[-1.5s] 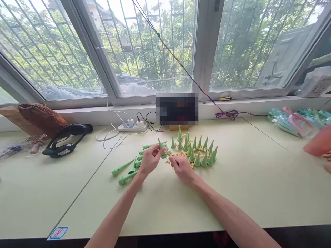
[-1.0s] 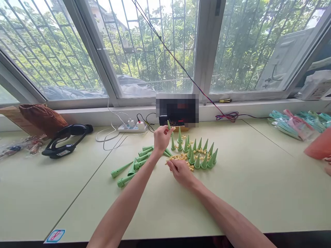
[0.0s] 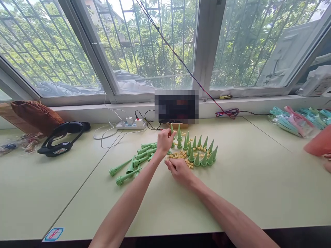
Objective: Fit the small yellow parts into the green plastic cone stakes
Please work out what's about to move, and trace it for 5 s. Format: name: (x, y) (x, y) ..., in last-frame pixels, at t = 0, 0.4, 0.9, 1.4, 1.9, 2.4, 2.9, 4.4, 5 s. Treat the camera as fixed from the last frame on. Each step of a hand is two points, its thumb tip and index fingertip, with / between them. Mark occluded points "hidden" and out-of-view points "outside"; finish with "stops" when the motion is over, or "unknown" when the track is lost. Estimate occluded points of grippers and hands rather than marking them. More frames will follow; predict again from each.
left hand: (175, 131)/(171, 138) (175, 131)/(172, 137) (170, 135)/(168, 135) (165, 154)/(169, 152) (159, 151)/(163, 147) (156, 154)/(158, 152) (155, 153)/(158, 151) (166, 158)/(168, 161) (166, 162)/(168, 163)
right hand: (167, 162)/(173, 170) (167, 162)/(173, 171) (166, 162)/(174, 171) (164, 176)/(171, 181) (164, 175)/(172, 180) (165, 174)/(173, 178) (166, 173)/(173, 177) (174, 161)/(171, 163) (174, 161)/(172, 165)

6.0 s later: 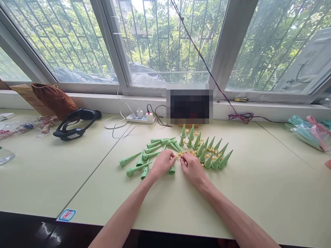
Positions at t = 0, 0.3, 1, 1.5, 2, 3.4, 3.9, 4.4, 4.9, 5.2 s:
green plastic cone stake: (171, 170) (171, 169) (172, 171) (172, 171) (172, 171) (173, 170) (173, 164) stops
left hand: (174, 157)/(174, 160) (175, 155)/(175, 158) (180, 153)/(180, 159) (179, 152)/(179, 159) (179, 152)/(177, 160) (178, 155)/(175, 163) (177, 154)/(176, 155) (176, 151)/(174, 145) (176, 150)/(175, 149) (175, 148)/(174, 148)
right hand: (182, 159)/(180, 163) (182, 157)/(179, 155) (186, 153)/(182, 153) (186, 153)/(183, 156) (184, 154)/(182, 155) (184, 154)/(182, 155) (184, 154)/(182, 155) (183, 155)/(181, 156) (181, 156)/(179, 154) (181, 157)/(178, 155)

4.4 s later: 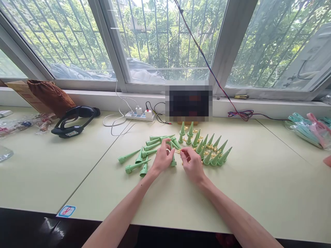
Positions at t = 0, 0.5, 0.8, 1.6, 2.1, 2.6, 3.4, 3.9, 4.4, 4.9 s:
small yellow plastic part: (178, 152) (177, 151) (178, 151) (177, 152) (177, 153) (176, 155) (176, 157) (175, 159) (174, 157) (175, 155)
left hand: (175, 148)/(173, 142) (175, 148)/(174, 147) (174, 146)/(173, 145) (174, 144)/(172, 145) (174, 144)/(173, 146) (174, 144)/(173, 146) (174, 145)/(173, 146) (174, 146)/(173, 146) (174, 144)/(172, 146) (175, 144)/(175, 153)
right hand: (181, 152)/(180, 154) (180, 154)/(178, 151) (180, 154)/(177, 152) (178, 156)/(175, 154) (178, 157)/(175, 154) (177, 157)/(174, 155) (177, 157)/(174, 156) (177, 157)/(177, 163) (176, 160)/(174, 161) (178, 156)/(176, 159)

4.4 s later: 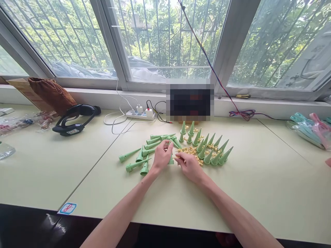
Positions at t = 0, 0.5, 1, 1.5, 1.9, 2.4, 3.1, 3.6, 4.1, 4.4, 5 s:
left hand: (174, 143)/(173, 145) (176, 143)/(176, 151) (176, 144)/(175, 152) (176, 144)/(177, 152) (177, 144)/(177, 152) (177, 144)/(177, 153) (174, 142)/(175, 151) (176, 144)/(176, 152) (178, 146)/(177, 155) (177, 145)/(177, 154) (174, 143)/(174, 151)
right hand: (177, 159)/(174, 160) (179, 155)/(176, 158) (179, 156)/(178, 161) (179, 156)/(180, 163) (179, 155)/(180, 165) (179, 154)/(181, 166) (178, 154)/(177, 154) (179, 154)/(180, 160) (180, 154)/(186, 162) (180, 153)/(180, 159) (177, 157)/(175, 152)

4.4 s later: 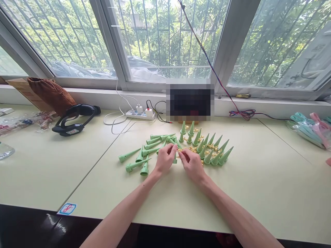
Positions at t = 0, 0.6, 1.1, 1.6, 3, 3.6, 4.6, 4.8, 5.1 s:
small yellow plastic part: (178, 151) (176, 155) (176, 155) (176, 156) (177, 157) (176, 154) stops
right hand: (180, 153)/(181, 159) (177, 157)/(175, 152) (177, 157)/(175, 156) (178, 156)/(177, 161) (179, 155)/(180, 165) (178, 154)/(178, 161) (177, 156)/(177, 157) (178, 156)/(177, 158) (179, 155)/(180, 162)

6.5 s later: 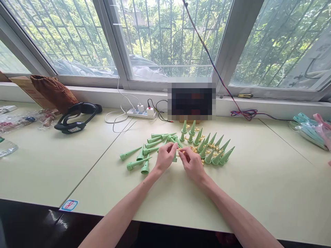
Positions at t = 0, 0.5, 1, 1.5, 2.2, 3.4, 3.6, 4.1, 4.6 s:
right hand: (180, 153)/(178, 154) (178, 157)/(175, 153) (178, 157)/(175, 158) (179, 157)/(179, 163) (180, 154)/(181, 163) (178, 157)/(174, 154) (178, 156)/(175, 156) (179, 156)/(175, 158) (178, 157)/(175, 159)

